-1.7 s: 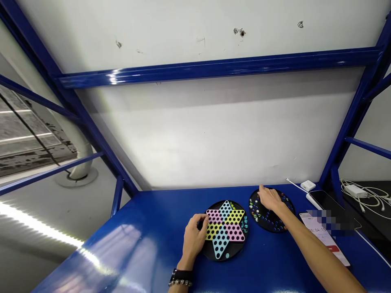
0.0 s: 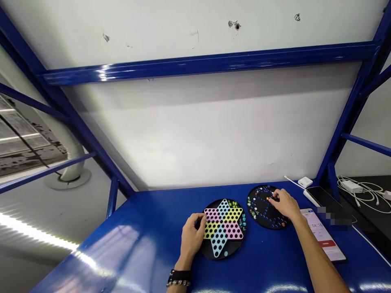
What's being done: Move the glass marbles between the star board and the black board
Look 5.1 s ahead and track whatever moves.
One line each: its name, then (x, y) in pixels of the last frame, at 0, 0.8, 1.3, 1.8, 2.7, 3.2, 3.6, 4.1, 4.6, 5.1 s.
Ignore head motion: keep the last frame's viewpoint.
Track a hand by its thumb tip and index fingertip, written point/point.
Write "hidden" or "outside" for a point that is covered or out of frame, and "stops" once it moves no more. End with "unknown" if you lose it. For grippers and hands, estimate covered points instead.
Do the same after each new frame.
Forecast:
right hand: (271, 199)/(274, 199) (286, 202)/(277, 199) (274, 213)/(268, 206) (259, 208)/(250, 202) (257, 199)/(255, 203) (249, 200)/(253, 205) (257, 201)/(267, 206) (264, 193)/(266, 198) (256, 189)/(258, 190) (253, 199)/(259, 199)

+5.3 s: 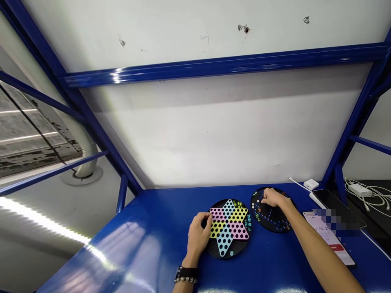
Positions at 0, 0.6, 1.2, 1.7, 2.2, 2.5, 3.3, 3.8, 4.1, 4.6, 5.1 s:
handful of white glass marbles: hidden hidden hidden (277, 200) hidden hidden (232, 251) stops
right hand: (262, 201)/(266, 202) (270, 203)/(265, 198) (270, 188)/(269, 190) (278, 189)/(271, 189) (233, 215)/(245, 228) (220, 247)/(227, 250) (273, 196)/(271, 195) (287, 196)/(287, 197) (288, 191)/(288, 190) (282, 216)/(282, 215) (257, 189)/(259, 193)

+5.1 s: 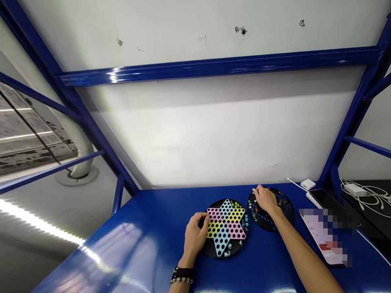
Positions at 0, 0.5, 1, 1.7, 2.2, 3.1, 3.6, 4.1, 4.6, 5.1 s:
right hand: (254, 189)/(256, 193) (250, 193)/(250, 196) (224, 249)/(229, 244) (237, 219)/(239, 221) (279, 195)/(278, 193) (273, 196)/(272, 195) (279, 187)/(276, 186) (281, 190)/(282, 190) (279, 186)/(280, 188) (271, 182)/(272, 189)

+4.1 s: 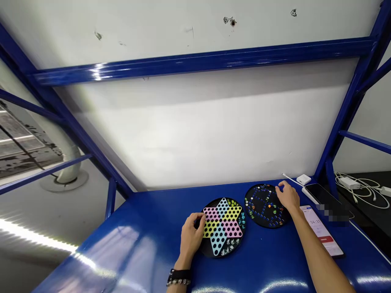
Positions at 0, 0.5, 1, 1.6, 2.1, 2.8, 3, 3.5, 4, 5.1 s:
right hand: (277, 186)/(278, 187) (275, 183)/(276, 185) (267, 179)/(268, 185) (259, 186)/(262, 186) (257, 190)/(256, 187) (214, 209)/(210, 202) (207, 209)/(207, 203) (213, 215)/(212, 209) (268, 198)/(267, 199) (267, 202)/(266, 204)

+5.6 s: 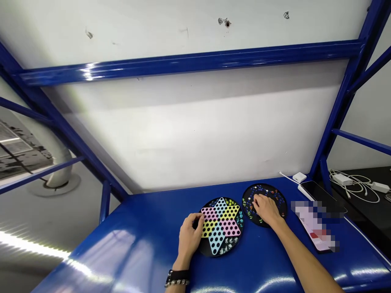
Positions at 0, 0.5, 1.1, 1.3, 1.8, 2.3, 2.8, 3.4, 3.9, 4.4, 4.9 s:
left hand: (203, 215)/(204, 218) (202, 215)/(203, 218) (229, 223)/(230, 211) (232, 223)/(234, 213) (218, 211)/(220, 207) (209, 206)/(212, 204) (211, 210)/(210, 202) (211, 213)/(210, 205) (211, 213)/(210, 205) (223, 210)/(224, 203) (281, 223)/(281, 221)
right hand: (256, 201)/(256, 205) (253, 203)/(253, 205) (225, 210)/(232, 208) (223, 215)/(232, 211) (230, 208)/(236, 206) (239, 199)/(240, 203) (253, 195)/(254, 191) (268, 191)/(271, 190) (268, 192)/(270, 193) (276, 180)/(279, 190) (279, 183)/(277, 187)

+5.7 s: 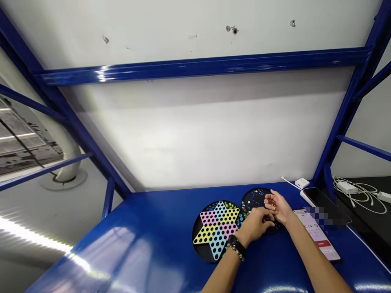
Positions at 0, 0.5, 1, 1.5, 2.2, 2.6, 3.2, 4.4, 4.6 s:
handful of red glass marbles: (272, 203) hidden hidden hidden hidden hidden hidden (205, 253) (205, 253)
left hand: (273, 222)/(274, 220) (257, 212)/(260, 210) (193, 217)/(198, 218) (179, 223)/(189, 223) (182, 222)/(191, 223) (173, 224)/(184, 224) (166, 229)/(178, 226) (183, 223)/(191, 225) (183, 222)/(191, 225)
right hand: (268, 190)/(267, 197) (252, 198)/(254, 208) (205, 232)/(208, 240) (195, 251)/(198, 247) (193, 254)/(198, 250) (189, 254)/(193, 252) (189, 248)/(193, 250) (245, 204)/(246, 209) (224, 219)/(224, 222)

